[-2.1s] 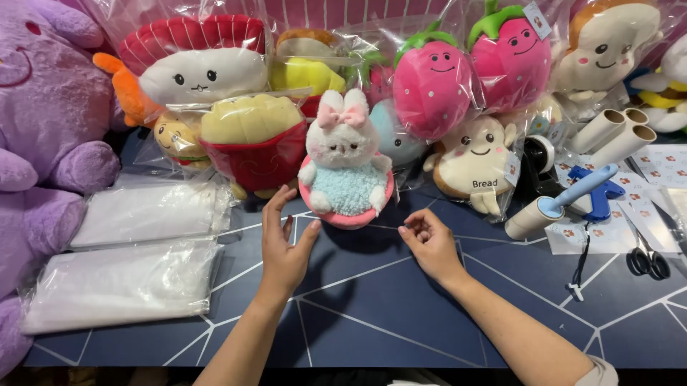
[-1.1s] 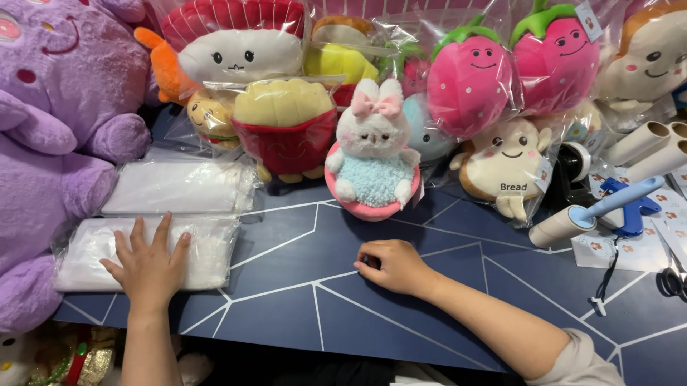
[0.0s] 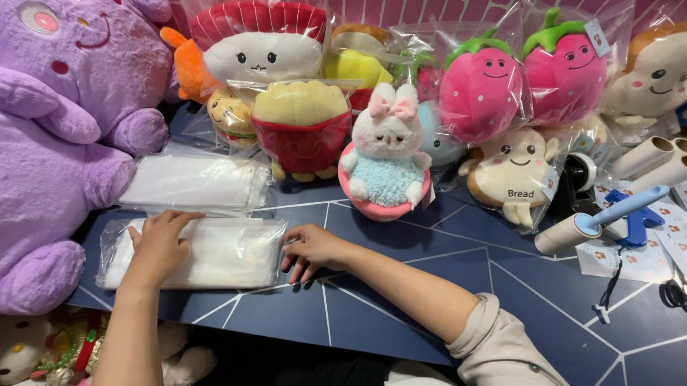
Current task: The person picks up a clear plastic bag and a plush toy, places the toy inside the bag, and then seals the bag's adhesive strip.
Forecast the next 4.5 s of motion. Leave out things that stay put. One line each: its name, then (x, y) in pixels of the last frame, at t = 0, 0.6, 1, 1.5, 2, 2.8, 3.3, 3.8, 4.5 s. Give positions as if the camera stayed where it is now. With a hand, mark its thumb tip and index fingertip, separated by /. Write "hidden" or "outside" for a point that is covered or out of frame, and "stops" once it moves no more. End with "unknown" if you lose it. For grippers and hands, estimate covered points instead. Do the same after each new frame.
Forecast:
pack of clear plastic bags: (191, 253) (165, 231) (175, 238) stops
left hand: (173, 246)/(203, 217) (144, 238)/(152, 220) (159, 274)/(174, 234) (174, 235)/(160, 213) (170, 234)/(164, 216) stops
right hand: (282, 249)/(277, 250) (262, 248)/(256, 245) (260, 253)/(259, 252) (253, 250)/(254, 248) (251, 243)/(242, 237) (247, 236)/(256, 240) (247, 235)/(249, 236) (234, 236)/(239, 235) (243, 232)/(249, 241)

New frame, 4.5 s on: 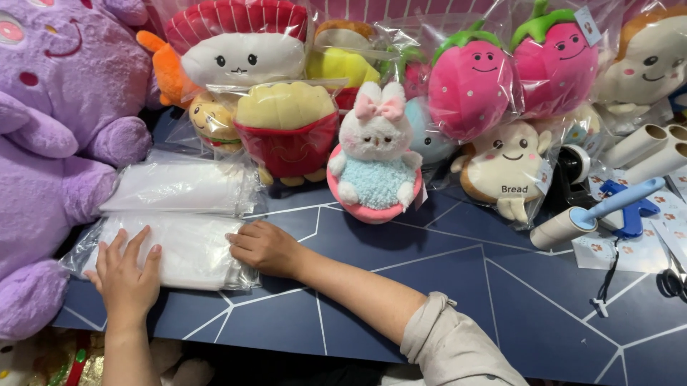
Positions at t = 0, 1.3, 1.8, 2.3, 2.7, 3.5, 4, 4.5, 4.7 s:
clear plastic bag: hidden hidden hidden hidden (243, 254) (252, 252) (264, 257) (272, 259) (276, 258)
left hand: (156, 246)/(149, 231) (158, 251)/(152, 235) (183, 255)/(170, 242) (247, 270)/(231, 242) (237, 275)/(220, 241) (240, 268)/(217, 240) (226, 275)/(201, 235) (218, 281)/(195, 233) (220, 280)/(195, 234)
right hand: (233, 242)/(240, 251) (239, 244)/(248, 251) (245, 253)/(248, 251) (246, 247)/(249, 247) (255, 246)/(259, 247) (270, 246)/(269, 236) (289, 242)/(287, 239) (309, 252)/(305, 250) (316, 251)/(312, 250)

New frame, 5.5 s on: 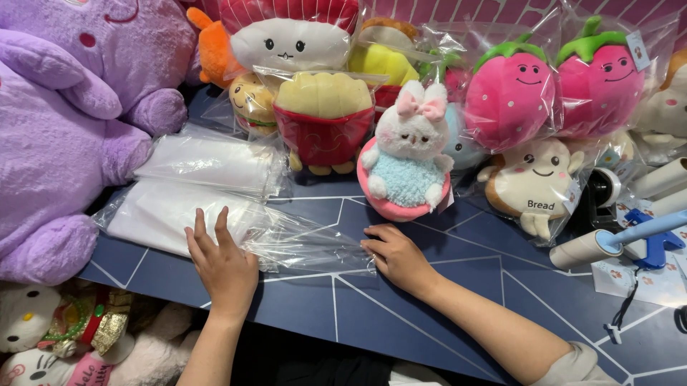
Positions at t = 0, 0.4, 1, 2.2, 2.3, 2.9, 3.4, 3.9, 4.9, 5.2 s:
clear plastic bag: (313, 250) (338, 268) (386, 258) (378, 256) (378, 257) (385, 269) (397, 273) (385, 276) (347, 282) (346, 279)
left hand: (235, 258)/(225, 210) (236, 240)/(218, 212) (219, 244)/(217, 221) (342, 300)/(343, 306) (338, 301)/(338, 309) (344, 318)/(351, 302) (316, 301)/(323, 304) (294, 300)/(314, 312) (300, 288)/(293, 252) (306, 279)/(276, 240)
right hand: (367, 248)/(362, 246) (409, 262)/(402, 259) (469, 247)/(460, 243) (477, 248)/(474, 231) (480, 247)/(478, 232) (488, 246)/(482, 234) (485, 278)/(492, 284) (472, 288)/(480, 299) (382, 279)/(383, 269) (384, 286)/(379, 270)

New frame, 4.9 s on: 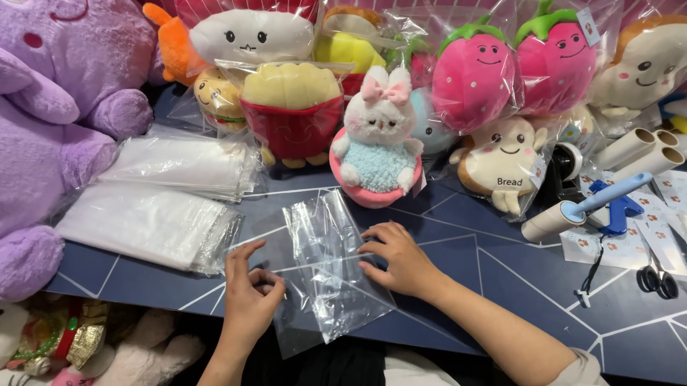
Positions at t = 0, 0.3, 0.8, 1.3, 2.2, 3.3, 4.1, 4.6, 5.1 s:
clear plastic bag: (325, 270) (324, 268) (329, 257) (326, 245) (339, 236) (223, 209) (167, 157) (154, 159) (154, 159)
left hand: (278, 280)/(268, 245) (283, 271)/(250, 235) (304, 289)/(335, 267) (304, 268)/(310, 254) (277, 252)/(279, 243) (160, 188)/(162, 187) (125, 139)/(94, 116) (215, 240)/(198, 211) (204, 232)/(198, 212)
right hand: (360, 265)/(361, 255) (363, 272)/(357, 257) (355, 305)/(341, 263) (361, 280)/(344, 272) (398, 230)/(398, 233) (389, 230)/(383, 233) (384, 232)/(380, 236) stops

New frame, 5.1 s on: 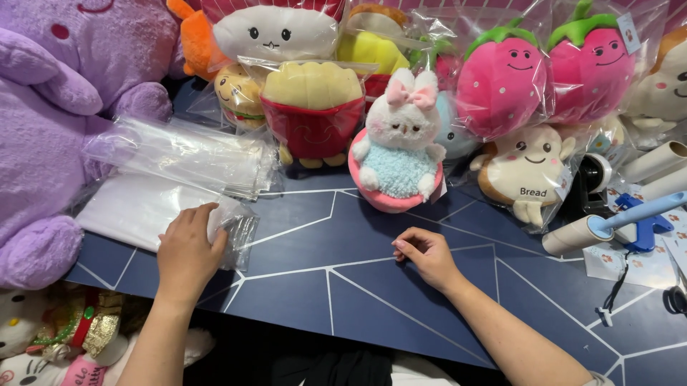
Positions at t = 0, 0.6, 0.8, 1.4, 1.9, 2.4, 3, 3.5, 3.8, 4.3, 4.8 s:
pack of clear plastic bags: (165, 219) (166, 218) (166, 218) (170, 224) (170, 223) (230, 248) (246, 247) (246, 248) (245, 247) stops
left hand: (219, 230)/(213, 209) (228, 242)/(216, 207) (221, 236)/(212, 208) (216, 223)/(212, 221) (227, 235)/(212, 238) (294, 256)/(288, 264) (311, 258)/(306, 265) (314, 255)/(306, 263) (313, 253)/(304, 262) (305, 252)/(299, 264) (314, 275)/(306, 250)
right hand: (396, 241)/(394, 247) (396, 241)/(393, 248) (394, 242)/(393, 249) (352, 254)/(353, 254) (325, 254)/(329, 253) (321, 271)/(315, 271) (326, 277)/(332, 276) (322, 262)/(322, 262) (318, 256)/(322, 258) (311, 255)/(315, 258) (311, 254)/(319, 258)

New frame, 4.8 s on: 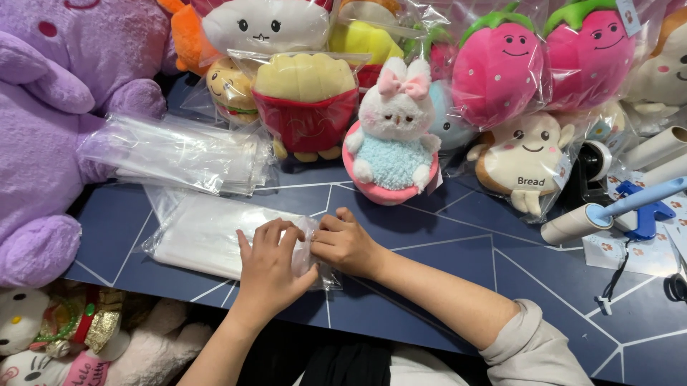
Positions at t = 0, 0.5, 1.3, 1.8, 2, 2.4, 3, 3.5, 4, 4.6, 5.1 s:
pack of clear plastic bags: (236, 238) (232, 238) (224, 234) (224, 236) (225, 236) (224, 236) (218, 235) (219, 234) (219, 234) (219, 234) (214, 234)
clear plastic bag: hidden (315, 245) (316, 246) (323, 248) (327, 248) (327, 248) (332, 251) (346, 255) (355, 257) (374, 256) (436, 250)
left hand: (311, 267)/(303, 242) (303, 262)/(296, 235) (277, 262)/(278, 240) (294, 280)/(281, 241) (295, 281)/(281, 242) (294, 276)/(285, 239) (281, 267)/(277, 237) (293, 270)/(281, 236) (298, 271)/(280, 232) (295, 270)/(278, 235) (293, 271)/(266, 234)
right hand: (307, 246)/(315, 250) (318, 246)/(326, 251) (342, 253)/(345, 255) (359, 248)/(360, 250) (364, 249)/(364, 251) (355, 256)/(345, 235) (376, 254)/(370, 252) (399, 257)/(394, 255) (410, 259)/(405, 258) (450, 262)/(447, 264) (524, 247)/(520, 250)

